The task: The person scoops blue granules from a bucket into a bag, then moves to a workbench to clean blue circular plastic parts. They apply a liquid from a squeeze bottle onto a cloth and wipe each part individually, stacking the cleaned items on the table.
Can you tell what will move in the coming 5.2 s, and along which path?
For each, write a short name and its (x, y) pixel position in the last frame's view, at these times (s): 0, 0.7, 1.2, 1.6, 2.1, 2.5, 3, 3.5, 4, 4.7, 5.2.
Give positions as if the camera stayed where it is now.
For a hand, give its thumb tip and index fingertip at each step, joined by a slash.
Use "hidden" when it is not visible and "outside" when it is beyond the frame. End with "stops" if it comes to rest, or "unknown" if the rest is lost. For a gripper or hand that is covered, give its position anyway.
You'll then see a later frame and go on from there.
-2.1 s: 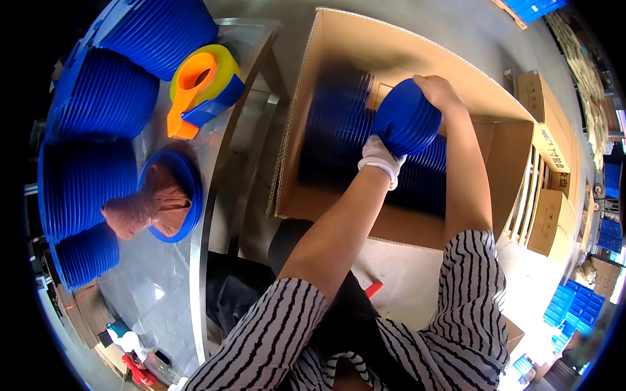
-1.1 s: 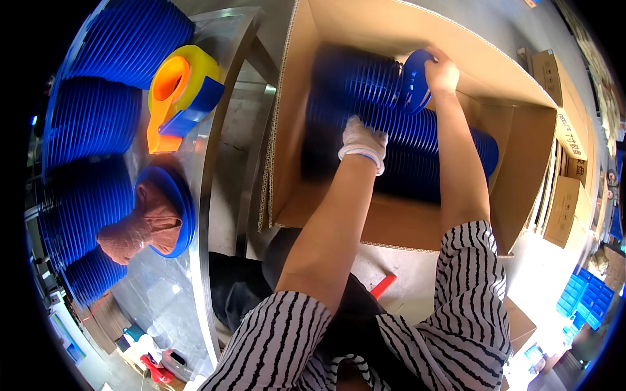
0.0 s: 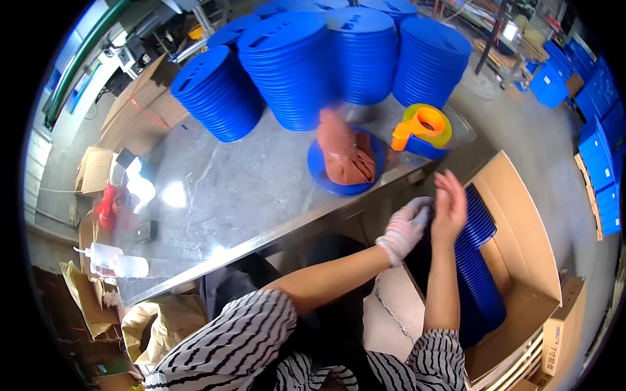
reddish-brown cloth pad: (342, 152) (389, 163) (255, 143) (214, 31) (261, 134) (257, 149) (287, 205) (279, 263) (174, 262) (159, 313) (156, 323)
blue plastic reel: (345, 163) (349, 156) (234, 120) (215, 59) (240, 58) (227, 70) (259, 97) (212, 115) stops
tall stack of blue plastic reels: (218, 96) (218, 96) (218, 96) (218, 96) (240, 92) (233, 104) (263, 129) (261, 141) stops
translucent squeeze bottle: (127, 266) (127, 266) (127, 266) (127, 266) (127, 266) (127, 266) (127, 266) (127, 266) (127, 275) (197, 361) (203, 367)
left hand: (427, 212)/(432, 204) (324, 166)/(306, 151) (201, 157)/(188, 140) (169, 88)/(170, 84) (207, 110)/(221, 108) (209, 104)/(224, 98) (242, 133)/(256, 128) (147, 266)/(130, 278) (136, 264)/(119, 277) (212, 368)/(185, 352) (218, 373)/(192, 358)
right hand: (438, 191)/(446, 175) (394, 154)/(386, 146) (259, 150)/(280, 106) (214, 32)/(217, 30) (268, 131)/(259, 133) (265, 145)/(258, 144) (307, 192)/(288, 192) (295, 247)/(279, 235) (177, 244)/(171, 246) (152, 304)/(152, 304) (147, 315)/(148, 314)

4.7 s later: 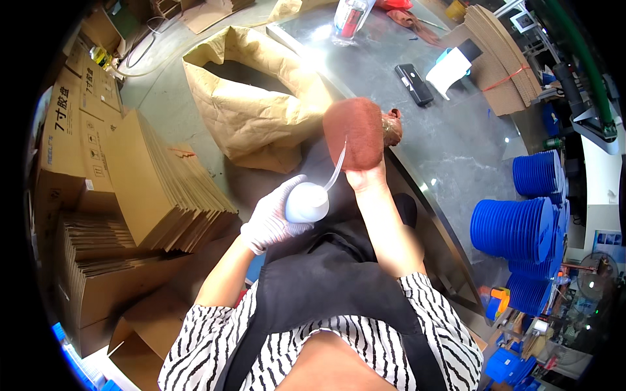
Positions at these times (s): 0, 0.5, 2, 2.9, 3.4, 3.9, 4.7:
reddish-brown cloth pad: (358, 133) (343, 130) (346, 130) (360, 128) (418, 178) (506, 289) (544, 260)
blue plastic reel: (545, 229) (545, 229) (545, 229) (545, 229) (545, 229) (545, 229) (535, 219)
translucent squeeze bottle: (306, 203) (300, 213) (307, 194) (298, 201) (320, 67) (362, 52) (370, 55)
left hand: (311, 229)/(303, 177) (305, 237)/(297, 187) (315, 217)/(303, 167) (305, 225)/(295, 175) (341, 89)/(314, 51) (372, 67)/(347, 33) (543, 186)/(534, 197)
right hand: (371, 124)/(355, 112) (355, 117)/(340, 107) (359, 118)/(343, 108) (376, 120)/(359, 107) (438, 177)/(420, 156) (513, 291)/(516, 278) (544, 270)/(545, 254)

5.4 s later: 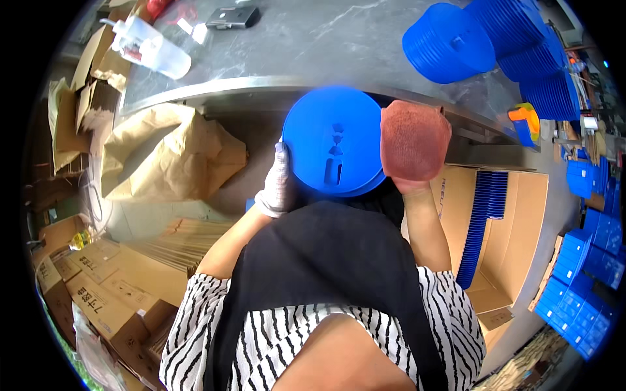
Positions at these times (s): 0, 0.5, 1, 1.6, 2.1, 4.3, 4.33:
reddish-brown cloth pad: (415, 141) (417, 137) (404, 133) (378, 111) (365, 162) (361, 115) (342, 131)
blue plastic reel: (335, 139) (323, 129) stops
stack of blue plastic reels: (336, 152) (327, 141) (324, 134) (326, 139) stops
left hand: (277, 143)/(319, 139) (272, 140)/(275, 119) (281, 140)/(270, 111) (284, 141)/(285, 115) (273, 143)/(277, 115) (287, 142)/(282, 121) (285, 140)/(281, 120)
right hand: (423, 135)/(412, 116) (414, 134)/(404, 107) (410, 129)/(402, 100) (363, 122)/(379, 93) (372, 158)/(365, 137) (356, 130)/(364, 102) (346, 144)/(351, 116)

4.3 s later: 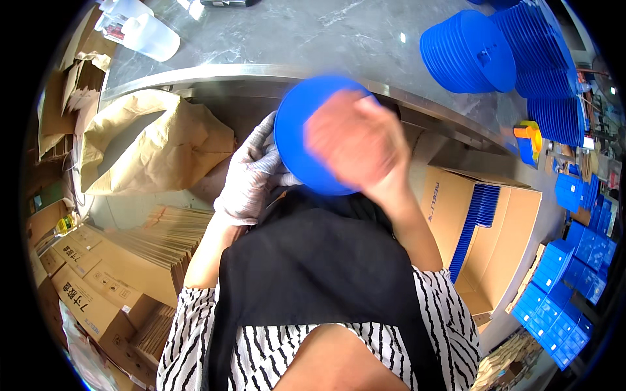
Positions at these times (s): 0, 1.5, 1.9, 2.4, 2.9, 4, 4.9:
reddish-brown cloth pad: (350, 139) (445, 101) (278, 54) (440, 145) (412, 163) (328, 203) (477, 128)
blue plastic reel: (330, 134) (384, 102) (305, 132) (261, 28) (279, 32) stops
blue plastic reel: hidden hidden hidden (331, 138) (332, 134) (329, 131) (357, 130)
left hand: (284, 144)/(280, 116) (315, 106)/(330, 71) (286, 85)/(306, 70) (262, 35)/(261, 2) (273, 139)/(281, 113) (276, 139)/(280, 111) (356, 135)/(368, 82)
right hand: (353, 154)/(362, 123) (429, 123)/(436, 85) (306, 84)/(323, 27) (457, 149)/(444, 128) (423, 169)/(407, 124) (340, 190)/(335, 165) (462, 129)/(461, 94)

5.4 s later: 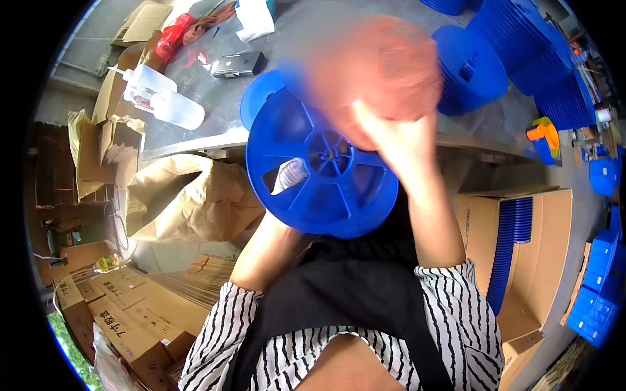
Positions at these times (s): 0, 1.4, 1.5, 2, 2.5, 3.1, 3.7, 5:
reddish-brown cloth pad: (377, 78) (423, 168) (393, 166) (331, 159) (480, 187) (470, 163) (359, 78) (408, 197)
stack of blue plastic reels: (352, 220) (352, 220) (352, 220) (352, 220) (352, 220) (352, 220) (352, 220) (343, 190)
blue plastic reel: (322, 159) (361, 72) stops
blue plastic reel: hidden (346, 189) (349, 188) (345, 195) (348, 187) (360, 176) (297, 156) (294, 52)
blue plastic reel: hidden hidden hidden hidden hidden (377, 191) (377, 191) (339, 185)
left hand: (312, 149)/(321, 125) (304, 198)/(299, 168) (308, 198)/(307, 172) (301, 201)/(306, 177) (295, 193)/(293, 170) (350, 190)/(351, 130) (278, 159)/(294, 136) (295, 201)/(295, 174)
right hand: (352, 116)/(367, 80) (409, 177)/(413, 145) (382, 177)/(389, 156) (335, 179)/(340, 150) (467, 185)/(471, 170) (438, 161)/(440, 122) (341, 109)/(351, 79) (414, 203)/(398, 162)

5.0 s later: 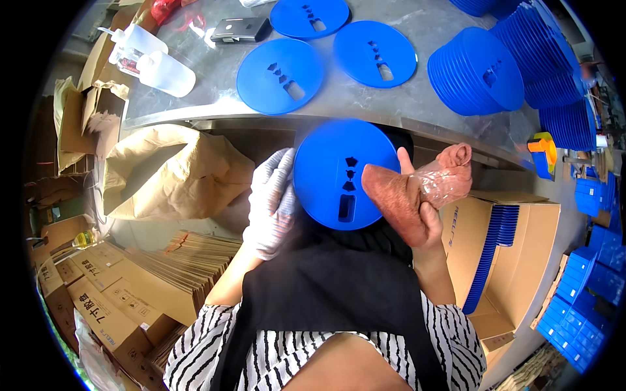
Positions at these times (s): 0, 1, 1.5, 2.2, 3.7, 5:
reddish-brown cloth pad: (414, 194) (327, 233) (454, 168) (332, 232) (414, 184) (396, 204)
blue plastic reel: (347, 174) (346, 164) (352, 166) (379, 132) (376, 85) (376, 85)
left hand: (292, 185)/(294, 155) (294, 182)/(297, 158) (336, 181)/(357, 158) (314, 159)/(334, 138) (291, 175)/(299, 151) (297, 189)/(301, 165)
right hand: (422, 202)/(406, 155) (339, 220)/(334, 202) (468, 172)/(458, 153) (347, 198)/(350, 174) (426, 189)/(407, 150) (404, 197)/(404, 184)

